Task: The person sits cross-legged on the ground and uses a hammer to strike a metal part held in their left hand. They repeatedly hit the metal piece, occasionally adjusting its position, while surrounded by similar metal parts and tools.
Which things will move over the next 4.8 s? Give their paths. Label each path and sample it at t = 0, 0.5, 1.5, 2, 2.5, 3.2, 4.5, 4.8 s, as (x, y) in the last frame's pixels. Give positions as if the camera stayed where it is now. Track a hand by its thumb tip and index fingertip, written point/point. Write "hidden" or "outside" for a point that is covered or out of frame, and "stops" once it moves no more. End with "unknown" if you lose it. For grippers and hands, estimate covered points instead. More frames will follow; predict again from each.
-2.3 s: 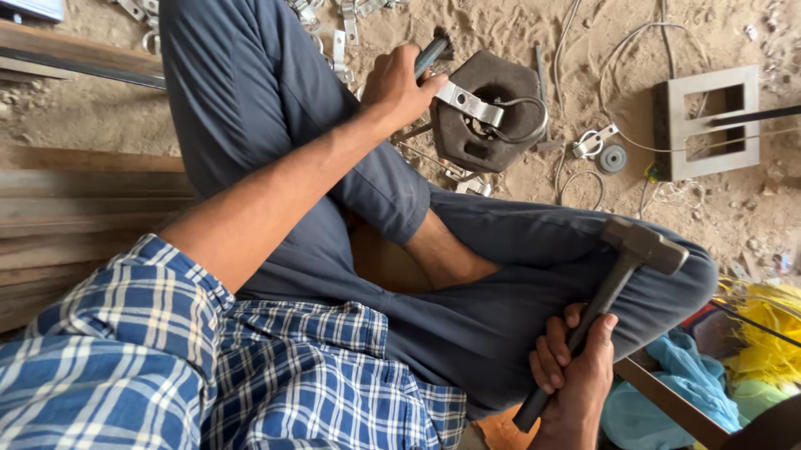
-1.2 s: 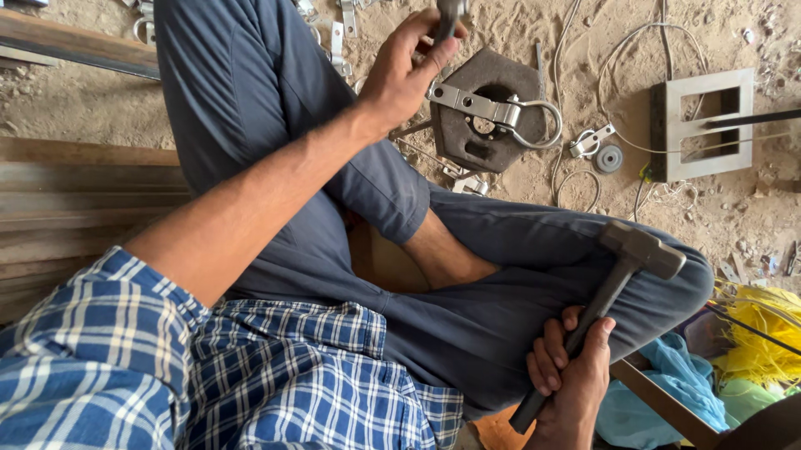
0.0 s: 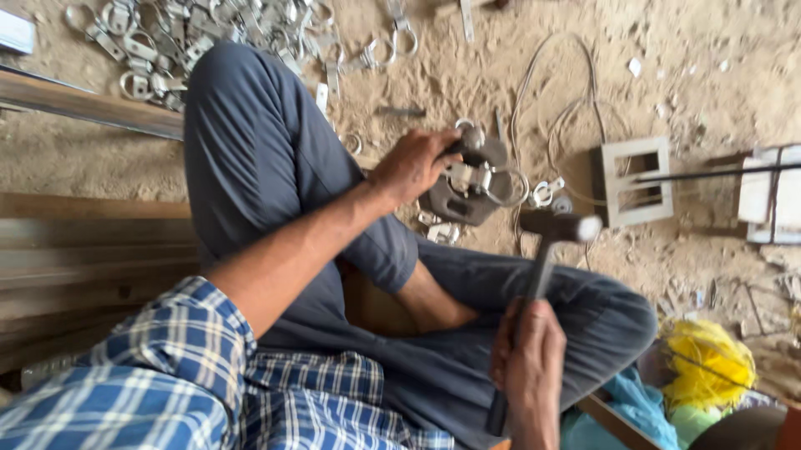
small sledge hammer: (541, 275) (504, 204) (684, 253) (549, 261) (588, 333) (589, 314) (583, 322) (582, 325)
steel punch with mushroomed head: (461, 146) (466, 152) (464, 145) (449, 134) (414, 129) (430, 125) (416, 118) (405, 114)
metal strap bracket with ring: (486, 183) (486, 184) (477, 179) (466, 176) (479, 180) (496, 166) (490, 170) (487, 169)
left hand: (462, 158)/(462, 145) (459, 166)/(466, 134) (460, 159)/(466, 147) (454, 146)/(447, 138) (430, 161)/(412, 145) (441, 162)/(434, 138) (439, 154)/(419, 139) (434, 148)/(412, 136)
right hand: (543, 304)/(509, 318) (516, 226)/(489, 245) (695, 265)/(637, 242) (562, 285)/(523, 300) (567, 352)/(548, 360) (568, 334)/(553, 345) (561, 338)/(548, 356) (562, 338)/(549, 358)

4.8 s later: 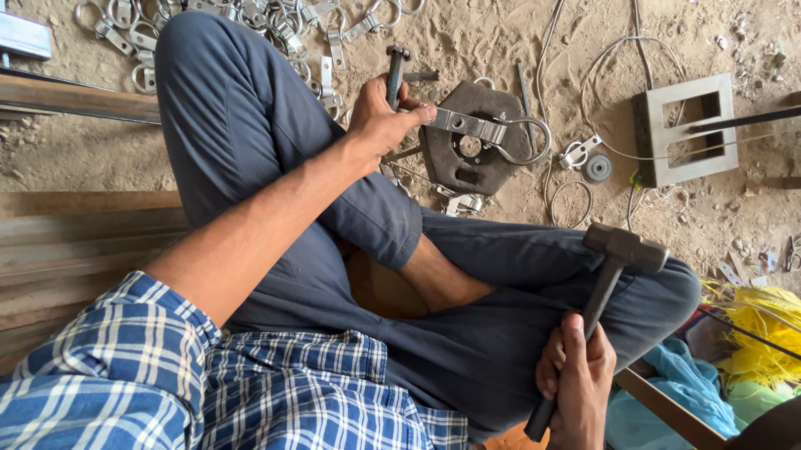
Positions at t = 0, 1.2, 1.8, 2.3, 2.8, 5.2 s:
small sledge hammer: (599, 297) (596, 295) (600, 298) (597, 296) (601, 289) (619, 340)
steel punch with mushroomed head: (394, 77) (437, 176) (452, 147) (433, 135) (414, 102) (431, 153)
metal strap bracket with ring: (491, 131) (484, 183) (486, 157) (485, 142) (476, 142) (480, 118)
left hand: (430, 113)/(405, 102) (441, 147)/(437, 159) (444, 109)/(428, 122) (434, 123)/(418, 130) (419, 134)/(399, 122) (430, 157)/(444, 126)
right hand: (576, 312)/(562, 334) (576, 311)/(559, 327) (581, 313)/(562, 328) (579, 312)/(561, 325) (575, 316)/(561, 327) (580, 356)/(565, 358)

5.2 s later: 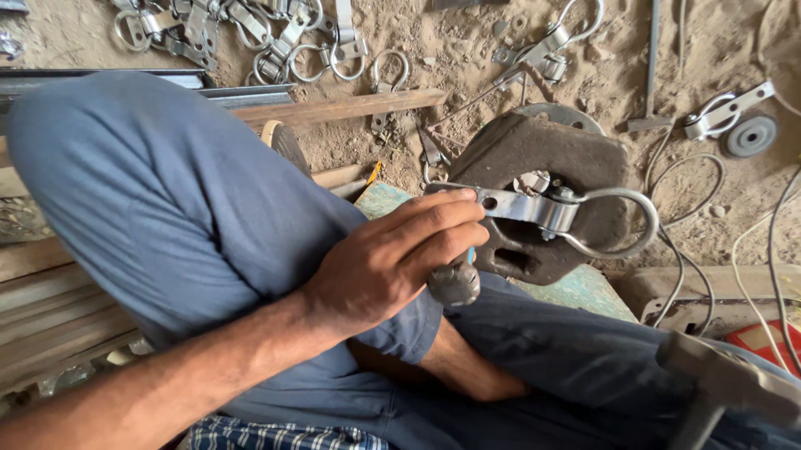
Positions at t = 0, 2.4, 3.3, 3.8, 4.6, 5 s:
small sledge hammer: (703, 419) hidden outside (541, 427) outside outside
steel punch with mushroomed head: (456, 269) (449, 266) (484, 218) (486, 230) (476, 227) (454, 190)
metal strap bracket with ring: (548, 212) (541, 221) (537, 243) (530, 253) (508, 254) (512, 230)
left hand: (457, 262)/(481, 232) (453, 258)/(468, 225) (467, 232)/(483, 189) (473, 241)/(480, 200) (439, 218)/(479, 201) (445, 209)/(457, 180)

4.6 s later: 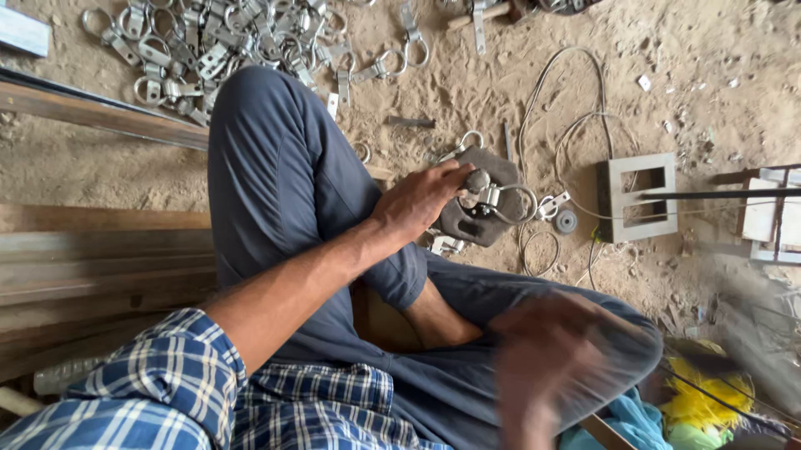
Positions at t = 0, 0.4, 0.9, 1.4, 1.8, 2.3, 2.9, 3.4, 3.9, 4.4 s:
small sledge hammer: (651, 344) (557, 317) (591, 350) (594, 351) (593, 348) (585, 347) (589, 345) (582, 344) stops
steel punch with mushroomed head: (474, 183) (461, 164) (458, 164) (451, 169) (454, 165) (466, 174) (459, 166) (443, 160) stops
metal strap bracket with ring: (492, 196) (492, 185) (505, 189) stops
left hand: (451, 183)/(479, 163) (456, 175)/(462, 160) (466, 180)/(460, 167) (462, 186)/(456, 150) (464, 183)/(459, 157) (463, 187)/(465, 168) (462, 184)/(456, 170) stops
right hand: (515, 278)/(527, 272) (553, 348)/(519, 345) (607, 384)/(553, 368) (614, 388)/(554, 371) (615, 385)/(554, 367) (603, 377)/(547, 366) (607, 378)/(551, 364) (604, 380)/(541, 366) stops

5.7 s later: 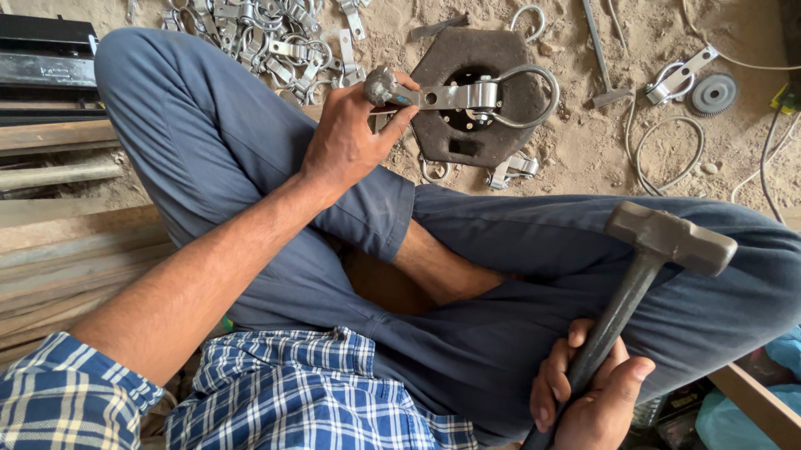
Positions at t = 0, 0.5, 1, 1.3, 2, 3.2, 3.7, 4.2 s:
steel punch with mushroomed head: (392, 90) (404, 90) (389, 92) (390, 84) (405, 89) (380, 81) (401, 85) (416, 80)
right hand: (659, 367)/(568, 339) (660, 366)/(570, 337) (656, 359)/(571, 336) (661, 360)/(572, 340) (661, 360)/(572, 337) (668, 359)/(573, 337) (665, 360)/(574, 335) (639, 350)/(570, 336)

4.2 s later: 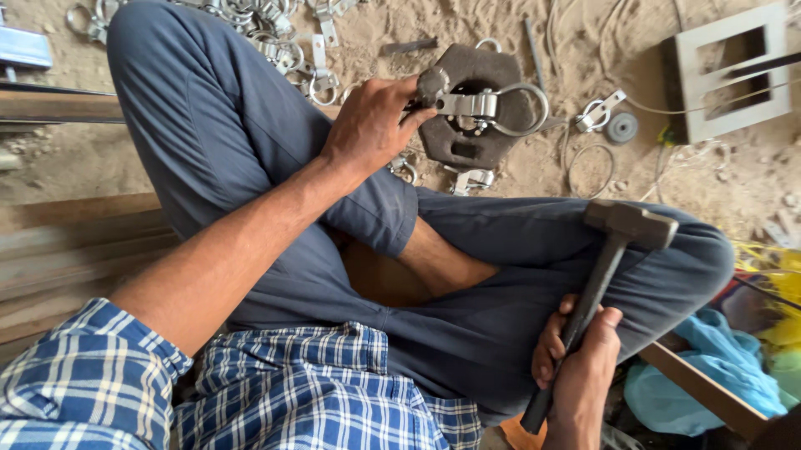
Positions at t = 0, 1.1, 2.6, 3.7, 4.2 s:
small sledge hammer: (599, 278) (574, 270) (578, 272) (575, 269) (573, 264)
steel punch with mushroomed head: (431, 87) (411, 86) (403, 85) (410, 75) (409, 80)
right hand: (621, 309)/(560, 307) (569, 287)/(542, 296) (578, 291)/(542, 299) stops

